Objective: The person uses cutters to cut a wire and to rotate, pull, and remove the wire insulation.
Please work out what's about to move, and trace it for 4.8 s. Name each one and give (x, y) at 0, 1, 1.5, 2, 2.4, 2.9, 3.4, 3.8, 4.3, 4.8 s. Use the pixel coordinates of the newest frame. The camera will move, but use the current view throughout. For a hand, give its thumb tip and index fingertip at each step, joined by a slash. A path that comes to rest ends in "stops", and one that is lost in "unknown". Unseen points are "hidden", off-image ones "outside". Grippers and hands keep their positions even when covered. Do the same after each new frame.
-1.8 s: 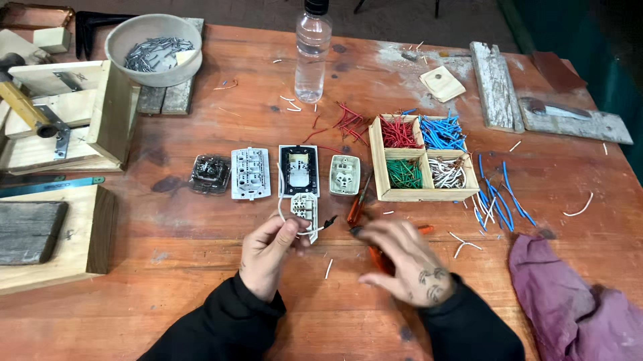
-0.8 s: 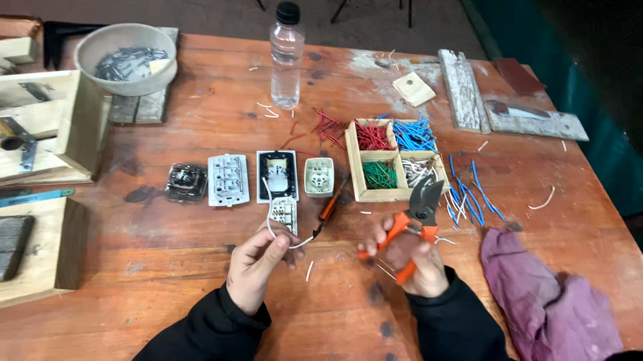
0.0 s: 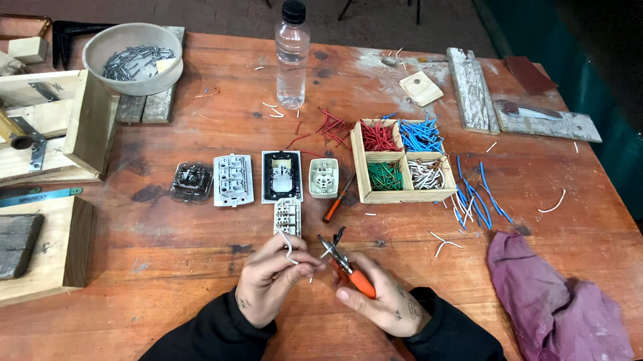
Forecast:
orange-handled cutters: (348, 269) (347, 268) (348, 275) (367, 257) (383, 237) (463, 223) (486, 213) (411, 228) (346, 262) (362, 255)
long white wire: (293, 260) (293, 254) (287, 252) (291, 248) (305, 252) (331, 259) (288, 224) (250, 193) (302, 227) (293, 248)
black taped wire end: (339, 236) (266, 148) (227, 101) stops
left hand: (309, 266)/(320, 261) (303, 262)/(316, 263) (301, 259)/(316, 263) (301, 256)/(313, 263) (306, 257)/(311, 270) (331, 264)/(320, 260) (186, 162)/(218, 150) (234, 194)/(233, 218) (291, 241)/(304, 238) (288, 238)/(292, 237)
right hand: (339, 292)/(331, 262) (340, 293)/(329, 266) (344, 299)/(323, 266) (363, 275)/(343, 254) (381, 251)/(360, 234) (452, 233)/(434, 211) (472, 225)/(454, 203) (404, 240)/(385, 220) (340, 283)/(331, 269) (351, 274)/(342, 256)

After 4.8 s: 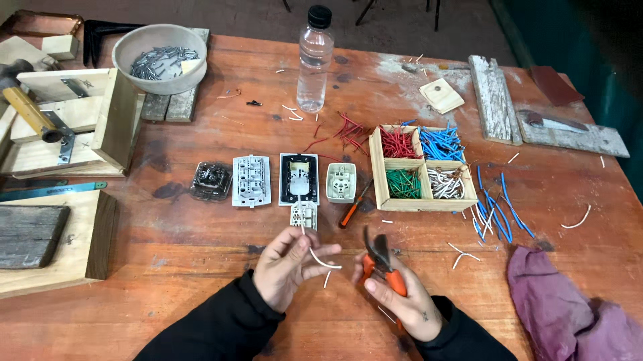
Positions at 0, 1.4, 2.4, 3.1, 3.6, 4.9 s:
orange-handled cutters: (382, 264) (390, 274) (362, 285) stops
long white wire: (311, 253) (350, 275) (350, 264) (345, 263) (342, 267) (339, 266)
left hand: (307, 243)/(311, 241) (342, 279)/(345, 277) (339, 277)/(332, 275) (334, 276)/(335, 275) (338, 278)/(338, 286) (338, 275)/(337, 266)
right hand: (370, 283)/(361, 263) (375, 273)/(375, 255) (350, 296)/(353, 264) (355, 298)/(356, 267) (360, 303)/(355, 270) (352, 297)/(356, 268)

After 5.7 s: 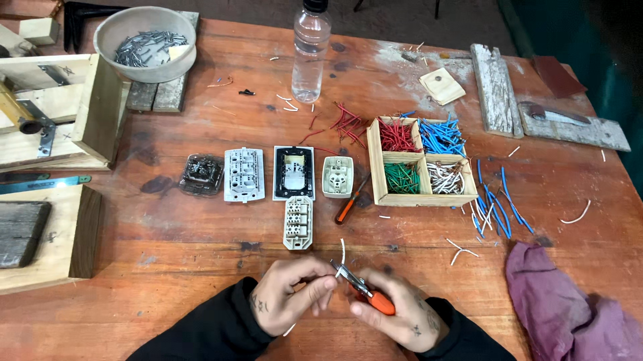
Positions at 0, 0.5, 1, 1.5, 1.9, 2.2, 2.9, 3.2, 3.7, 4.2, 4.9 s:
long white wire: (338, 274) (329, 262) (335, 273) stops
left hand: (333, 280)/(338, 288) (328, 270)/(320, 276) (332, 279)/(322, 286) (334, 280)/(324, 286) (334, 279)/(332, 287) (334, 280)/(335, 286) (330, 273)/(338, 288) (331, 275)/(342, 290) (330, 277)/(340, 291) stops
right hand: (354, 305)/(350, 294) (354, 299)/(351, 265) (352, 298)/(355, 265) (348, 299)/(348, 270) (350, 301)/(348, 273) (351, 301)/(348, 274) (350, 303)/(347, 271) (350, 300)/(346, 282) (353, 307)/(341, 299) (353, 309)/(339, 299) (353, 308)/(344, 289)

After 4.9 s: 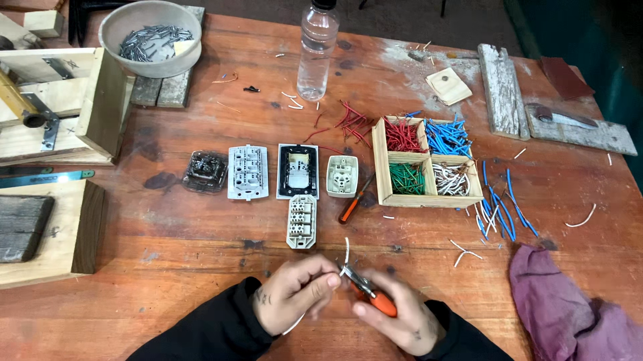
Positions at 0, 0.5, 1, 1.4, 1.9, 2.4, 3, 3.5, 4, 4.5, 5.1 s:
left hand: (337, 281)/(340, 287) (339, 277)/(336, 260) (335, 274)/(327, 280) (336, 276)/(323, 283) (338, 281)/(327, 285) (333, 279)/(338, 274) (340, 283)/(335, 282) (338, 281)/(333, 282) (338, 281)/(330, 283) (336, 278)/(337, 280) (337, 282)/(338, 286)
right hand: (356, 307)/(348, 288) (355, 296)/(356, 269) (351, 300)/(346, 269) (347, 303)/(344, 276) (351, 303)/(348, 283) (355, 308)/(347, 278) (354, 307)/(347, 274) (355, 307)/(346, 281) (355, 305)/(350, 282) (353, 305)/(343, 288) (353, 305)/(345, 278)

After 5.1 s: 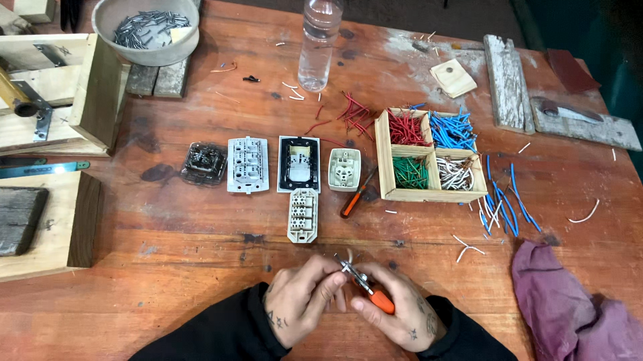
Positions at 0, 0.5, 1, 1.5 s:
long white wire: (345, 268) (325, 294) (341, 270) (345, 267)

